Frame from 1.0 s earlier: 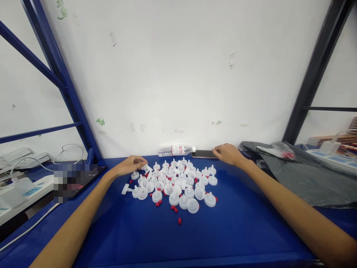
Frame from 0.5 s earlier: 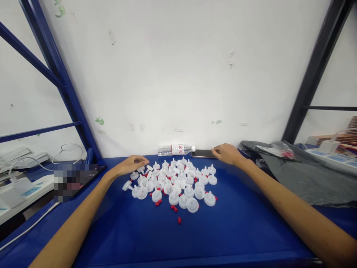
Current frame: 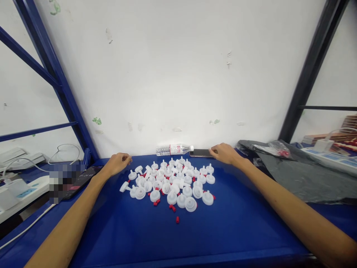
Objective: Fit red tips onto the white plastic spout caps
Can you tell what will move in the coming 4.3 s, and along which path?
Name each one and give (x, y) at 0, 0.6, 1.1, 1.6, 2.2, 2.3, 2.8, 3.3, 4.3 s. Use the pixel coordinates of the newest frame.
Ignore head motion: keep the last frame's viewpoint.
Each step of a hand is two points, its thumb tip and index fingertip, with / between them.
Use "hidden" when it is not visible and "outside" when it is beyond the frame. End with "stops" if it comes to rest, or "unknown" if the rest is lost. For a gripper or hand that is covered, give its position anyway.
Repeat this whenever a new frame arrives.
left hand: (133, 158)/(131, 164) (133, 159)/(132, 164) (131, 151)/(132, 159) (131, 151)/(133, 159) (128, 157)/(131, 165) (129, 157)/(131, 166) (133, 154)/(132, 167) (134, 153)/(132, 167) (140, 152)/(138, 164)

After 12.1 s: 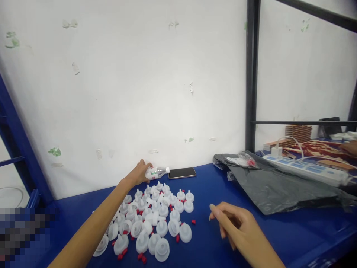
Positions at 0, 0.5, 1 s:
clear plastic water bottle: (154, 173) (146, 176) (146, 176)
left hand: (148, 182)/(152, 168) (136, 181)/(137, 175) outside/(154, 254)
right hand: (209, 207)/(210, 223) (208, 213)/(210, 231) (193, 224)/(193, 224)

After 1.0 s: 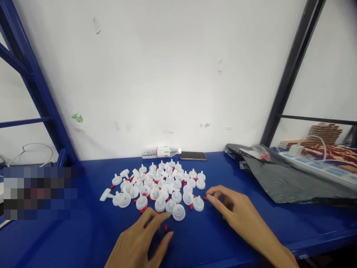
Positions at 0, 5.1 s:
left hand: (168, 230)/(173, 213) (93, 189)/(91, 188)

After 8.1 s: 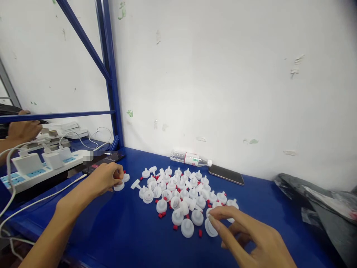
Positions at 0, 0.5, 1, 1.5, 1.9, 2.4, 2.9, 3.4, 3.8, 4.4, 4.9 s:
white plastic spout cap: (118, 185) (123, 179) stops
white plastic spout cap: (211, 226) (211, 226) (213, 228) (207, 241) (207, 242) (206, 246) (213, 249) (117, 189) (111, 190) (120, 191) (120, 191)
white plastic spout cap: (187, 228) (187, 228) (187, 228) (187, 228) (187, 228) (187, 228) (187, 228) (187, 228) (187, 228) (187, 228) (208, 226)
small red tip: (175, 227) (175, 227) (175, 227) (175, 222) (189, 227) (191, 230) hidden hidden hidden (113, 184) (113, 184)
left hand: (122, 182)/(119, 180) (129, 169)/(126, 165) (171, 233)/(177, 232) (169, 221)/(171, 228) (181, 228)/(188, 233) (186, 231)/(190, 239) (195, 246)/(213, 256) (116, 185)/(112, 191) (113, 183)/(111, 190) (183, 223)/(186, 213) (204, 220)/(204, 224)
right hand: (213, 220)/(209, 218) (216, 219)/(215, 215) (217, 226)/(213, 225) (214, 239)/(204, 237) (212, 239)/(203, 237) (210, 241)/(201, 241) (213, 238)/(203, 240) (212, 230)/(203, 220) (215, 221)/(207, 215) (216, 219)/(210, 215) (204, 236)/(200, 222)

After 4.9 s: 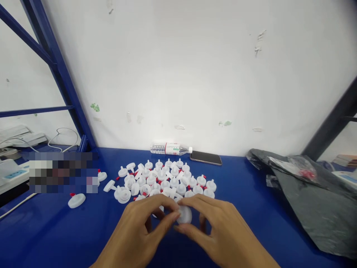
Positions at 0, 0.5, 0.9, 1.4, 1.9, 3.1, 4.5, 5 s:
white plastic spout cap: (184, 214) (202, 204) (195, 208) (191, 214) (169, 211) (78, 200) stops
white plastic spout cap: hidden hidden hidden hidden hidden (188, 199) (197, 204) (196, 207)
small red tip: (180, 216) (181, 211) (182, 206) hidden hidden hidden (76, 194) (76, 194)
left hand: (177, 210)/(179, 214) (175, 221)/(181, 224) (177, 208)/(187, 208) (180, 212)/(191, 210) (163, 204)/(168, 203) (86, 190)/(75, 193) (169, 225)/(174, 219) (164, 218)/(168, 220)
right hand: (180, 226)/(176, 212) (198, 210)/(195, 195) (193, 216)/(187, 198) (187, 220)/(179, 203) (179, 227)/(177, 196) (196, 204)/(188, 199) (192, 209)/(190, 197) (191, 211)/(189, 202)

